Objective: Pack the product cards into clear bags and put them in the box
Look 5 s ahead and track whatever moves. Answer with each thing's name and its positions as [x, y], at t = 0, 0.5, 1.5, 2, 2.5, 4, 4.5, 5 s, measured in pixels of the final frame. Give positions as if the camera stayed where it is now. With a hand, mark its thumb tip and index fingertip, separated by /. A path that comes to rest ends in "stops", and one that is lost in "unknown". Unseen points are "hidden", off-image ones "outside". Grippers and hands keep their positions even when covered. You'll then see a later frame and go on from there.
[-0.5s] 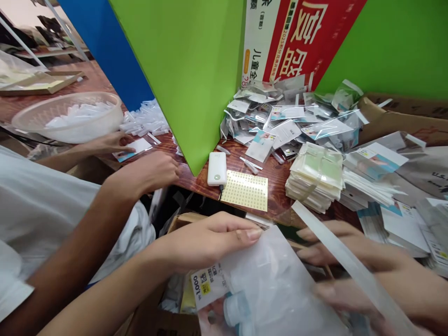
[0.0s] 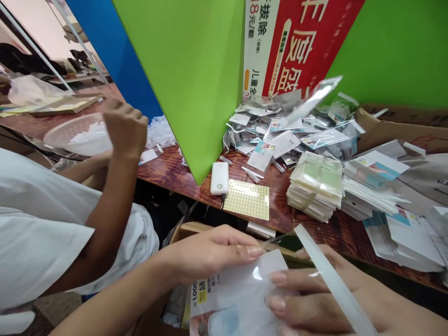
product card in clear bag: [242, 299] [247, 283] [326, 270] [297, 246] [265, 233] [235, 240] [240, 223] [254, 256]
left hand: [271, 249]/[267, 280] [271, 251]/[260, 281] [238, 194]/[233, 211] [219, 187]/[223, 188] [266, 220]/[279, 220] [234, 208]/[238, 195] [230, 192]/[232, 193] [240, 210]/[243, 205]

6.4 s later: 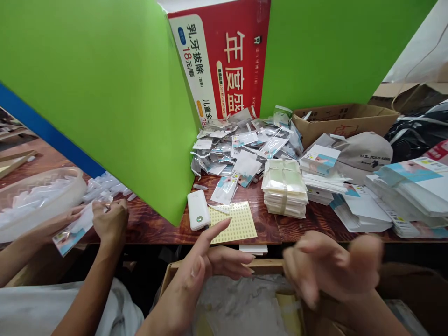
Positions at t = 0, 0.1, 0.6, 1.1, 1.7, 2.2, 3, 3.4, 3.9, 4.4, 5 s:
product card in clear bag: [225, 188] [225, 188] [225, 188] [222, 205] [232, 253] [232, 252] [242, 282] [243, 279] [243, 303] [227, 287] [245, 307]
left hand: [197, 250]/[228, 222] [191, 241]/[222, 222] [185, 223]/[204, 220] [212, 225]/[200, 209] [199, 235]/[203, 214] [222, 248]/[231, 225] [239, 280]/[251, 246] [236, 275]/[245, 240] [232, 256]/[240, 237] [214, 247]/[217, 231] [238, 262]/[241, 237]
right hand: [360, 238]/[295, 244] [253, 227]/[240, 231] [222, 200]/[222, 201] [241, 180]/[239, 189] [288, 272]/[275, 269] [252, 288]/[230, 268] [268, 291]/[239, 275] [254, 269]/[235, 269] [241, 239]/[232, 229] [299, 186]/[289, 191] [255, 220]/[252, 229]

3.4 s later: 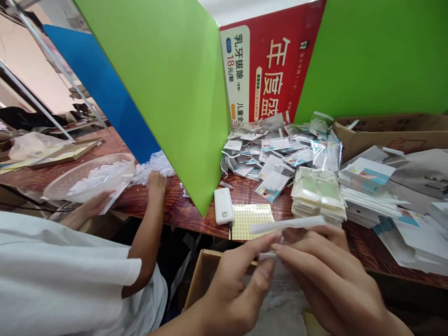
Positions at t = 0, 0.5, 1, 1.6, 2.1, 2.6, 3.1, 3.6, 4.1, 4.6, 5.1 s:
product card in clear bag: [280, 271] [280, 294] [262, 277] [292, 300] [297, 307] [268, 288] [287, 291] [313, 317] [325, 328] [319, 309] hidden
left hand: [273, 265]/[285, 235] [263, 251]/[270, 236] [247, 238]/[248, 226] [270, 257]/[272, 236] [269, 253]/[269, 234] [246, 241]/[244, 225] [257, 241]/[251, 235] [262, 253]/[266, 251] [260, 260]/[264, 267] [285, 288]/[261, 234] [299, 330]/[291, 253]
right hand: [295, 262]/[276, 257] [276, 236]/[266, 226] [346, 196]/[332, 200] [292, 221]/[287, 229] [289, 246]/[283, 233] [384, 205]/[372, 204] [306, 284]/[312, 301] [312, 264]/[304, 258] [342, 265]/[311, 274] [343, 280]/[320, 254] [362, 304]/[334, 263]

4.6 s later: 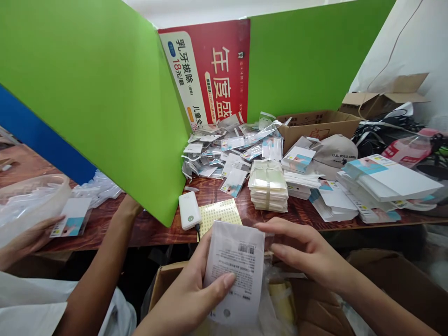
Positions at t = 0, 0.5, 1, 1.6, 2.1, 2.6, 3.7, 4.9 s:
product card in clear bag: [234, 274] [293, 301] hidden hidden hidden hidden hidden hidden
product card in clear bag: [234, 182] [234, 182] [234, 182] [228, 182] [220, 159] [209, 227] [224, 255] [230, 266]
left hand: [233, 269]/[219, 228] [232, 299]/[239, 237] [189, 242]/[222, 226] [205, 220]/[208, 214] [224, 221]/[207, 198] [200, 235]/[192, 201] [208, 240]/[212, 217] [203, 239]/[207, 219]
right hand: [270, 246]/[255, 231] [275, 259]/[258, 235] [229, 170]/[231, 171] [223, 167]/[226, 165] [218, 147]/[228, 157] [239, 222]/[218, 214] [220, 233]/[204, 230] [258, 146]/[249, 156]

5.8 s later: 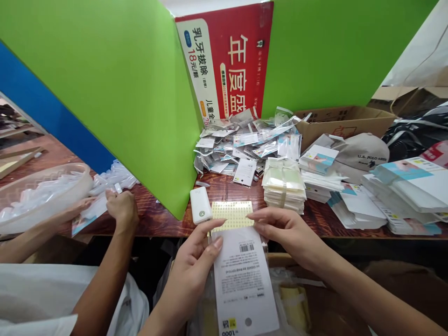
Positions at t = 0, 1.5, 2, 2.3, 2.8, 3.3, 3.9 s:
product card in clear bag: [289, 147] [289, 147] [289, 147] [269, 150] [247, 247] [256, 260] [246, 276]
left hand: [223, 237]/[224, 224] [197, 241]/[220, 214] [207, 239]/[224, 219] [228, 230]/[207, 197] [222, 244]/[236, 216] [220, 254]/[240, 226] [234, 247]/[236, 221]
right hand: [253, 226]/[246, 224] [381, 215]/[298, 209] [280, 152]/[283, 146] [280, 145]/[270, 148] [291, 291]/[268, 273] [274, 280]/[237, 253] [246, 226]/[234, 217]

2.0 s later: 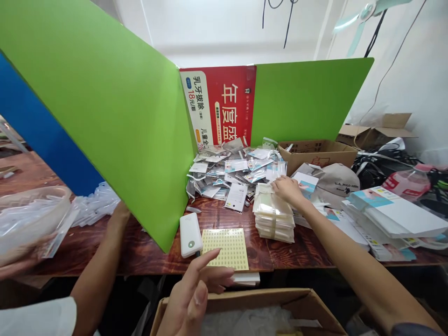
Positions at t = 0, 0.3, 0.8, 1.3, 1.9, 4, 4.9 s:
product card in clear bag: [276, 172] [257, 180] [238, 285] [247, 300] [237, 320] [229, 298] hidden
left hand: [199, 276]/[216, 252] [220, 264]/[200, 228] [214, 281]/[228, 248] [212, 294]/[232, 260] [226, 284]/[228, 253] [207, 278]/[203, 250] [157, 274]/[178, 243]
right hand: [268, 179]/[271, 174] [266, 177]/[258, 179] [283, 334]/[260, 312] [267, 322]/[229, 290] [238, 259]/[226, 251] [258, 277]/[242, 270] [250, 234]/[233, 249]

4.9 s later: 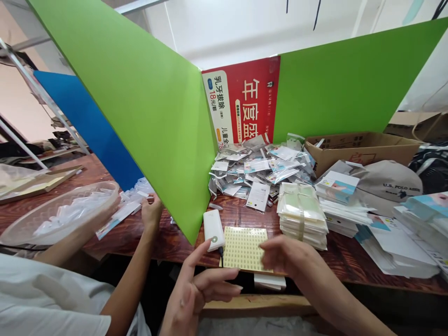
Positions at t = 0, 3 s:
right hand: [279, 234]/[259, 247] [236, 116]/[237, 127]

